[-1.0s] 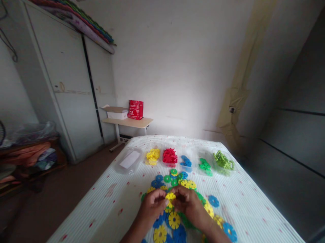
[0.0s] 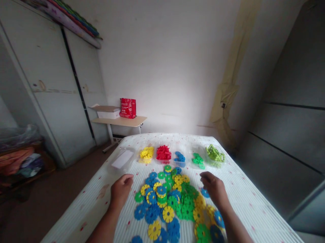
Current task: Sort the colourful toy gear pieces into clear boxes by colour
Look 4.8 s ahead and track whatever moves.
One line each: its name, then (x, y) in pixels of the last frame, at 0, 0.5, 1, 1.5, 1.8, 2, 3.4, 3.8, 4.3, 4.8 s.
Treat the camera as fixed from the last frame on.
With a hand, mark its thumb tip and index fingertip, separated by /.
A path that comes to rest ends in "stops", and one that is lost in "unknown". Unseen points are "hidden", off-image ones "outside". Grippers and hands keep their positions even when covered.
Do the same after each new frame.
blue toy gear: (205, 192) (205, 192) (213, 194) (205, 189) (200, 186) (189, 162) hidden hidden hidden hidden
blue toy gear: (219, 218) (219, 218) (219, 218) (222, 221) (200, 186) (189, 162) hidden hidden hidden hidden
right hand: (202, 179)/(199, 177) (210, 189)/(205, 185) (216, 196)/(210, 191) (230, 224)/(226, 220) (206, 188)/(206, 187) (191, 164)/(190, 163) (179, 174)/(178, 171) (180, 169)/(179, 172) (183, 168)/(183, 171) (186, 155)/(187, 156)

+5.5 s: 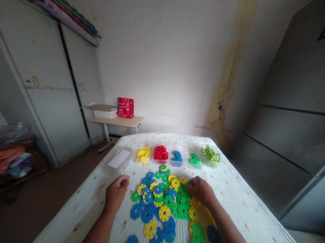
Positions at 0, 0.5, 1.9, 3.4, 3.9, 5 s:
bunch of green toy gears: (184, 191) (184, 191) (191, 188) (205, 157) hidden hidden
yellow toy gear: (142, 190) (142, 190) (142, 190) (142, 190) (143, 188) (155, 187)
left hand: (127, 180)/(129, 179) (128, 180)/(129, 179) (128, 181)/(129, 179) (128, 181)/(130, 179) (140, 191)/(141, 191) (152, 190)/(157, 182)
right hand: (189, 185)/(190, 185) (188, 184)/(188, 186) (192, 193)/(187, 185) (202, 155)/(203, 152) (205, 179)/(203, 181) (204, 181)/(202, 182)

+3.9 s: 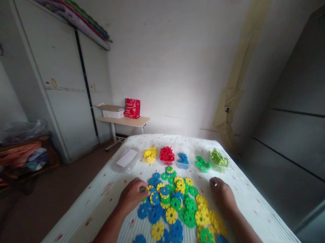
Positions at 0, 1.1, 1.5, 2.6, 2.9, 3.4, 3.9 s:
yellow toy gear: (150, 189) (162, 188) (161, 188) hidden hidden hidden hidden
left hand: (147, 192)/(147, 191) (158, 191)/(163, 184) (158, 192)/(161, 186) (147, 173)/(147, 172) (144, 182)/(145, 182) stops
right hand: (212, 183)/(210, 186) (211, 186)/(209, 186) (210, 185)/(208, 187) (211, 186)/(208, 187) (199, 186)/(199, 189) (196, 194)/(194, 194) (195, 194)/(188, 181)

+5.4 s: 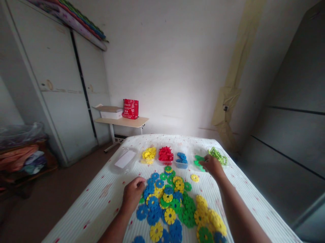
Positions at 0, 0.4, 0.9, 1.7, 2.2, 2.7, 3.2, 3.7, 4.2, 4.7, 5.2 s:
yellow toy gear: (195, 178) (195, 178) (195, 178) (195, 178) (195, 178) (195, 178) (195, 178) (205, 199) stops
blue toy gear: (155, 176) (155, 176) (155, 176) (153, 180) (174, 164) hidden hidden hidden hidden hidden hidden
left hand: (143, 183)/(146, 183) (143, 184)/(146, 184) (144, 184)/(147, 182) (149, 183)/(157, 176) (172, 169)/(174, 168) (160, 173)/(163, 172) (135, 185)/(138, 184) stops
right hand: (201, 164)/(202, 162) (207, 176)/(205, 179) (208, 184)/(207, 186) (208, 184)/(207, 186) (208, 183)/(206, 186) (208, 184)/(206, 184) (195, 180)/(196, 179) (210, 209)/(202, 200) (212, 207)/(199, 199) (212, 207)/(199, 199) (211, 206)/(207, 201)

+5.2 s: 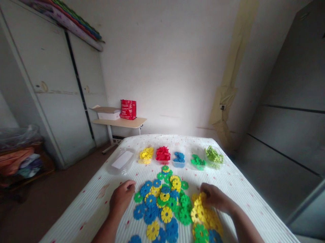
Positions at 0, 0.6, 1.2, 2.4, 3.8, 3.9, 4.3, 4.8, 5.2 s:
yellow toy gear: (202, 197) (175, 193) (152, 162) hidden hidden hidden hidden hidden hidden
left hand: (132, 185)/(135, 185) (170, 200)/(171, 199) (152, 165)/(151, 165) (135, 186)/(137, 187) (134, 187)/(137, 186) (135, 187)/(138, 186) (149, 194)/(150, 195) (143, 202)/(153, 194) (141, 205)/(148, 199)
right hand: (208, 203)/(204, 198) (177, 194)/(178, 192) (183, 187)/(181, 187) (191, 206)/(186, 198) (201, 179)/(198, 179) (203, 182)/(201, 183) (204, 184)/(202, 186) stops

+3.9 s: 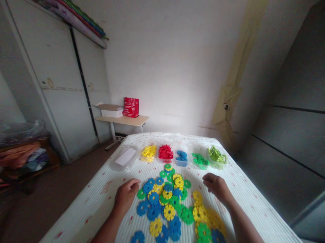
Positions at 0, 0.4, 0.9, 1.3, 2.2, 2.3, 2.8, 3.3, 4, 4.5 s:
blue toy gear: (151, 182) (151, 182) (151, 183) (151, 183) hidden hidden hidden hidden (143, 182) (143, 182)
blue toy gear: (159, 180) (159, 180) (159, 180) (159, 180) (160, 180) (159, 178) hidden hidden (150, 174) (150, 174)
yellow toy gear: hidden hidden hidden hidden hidden (160, 185) (156, 182) (158, 183) (148, 149) hidden
left hand: (138, 184)/(141, 183) (151, 191)/(153, 192) (145, 199)/(156, 191) (144, 202)/(151, 196) (154, 183)/(160, 182) (153, 182)/(159, 182) (152, 180)/(159, 173) (153, 185)/(158, 184) (148, 155)/(146, 153) (138, 178)/(139, 178)

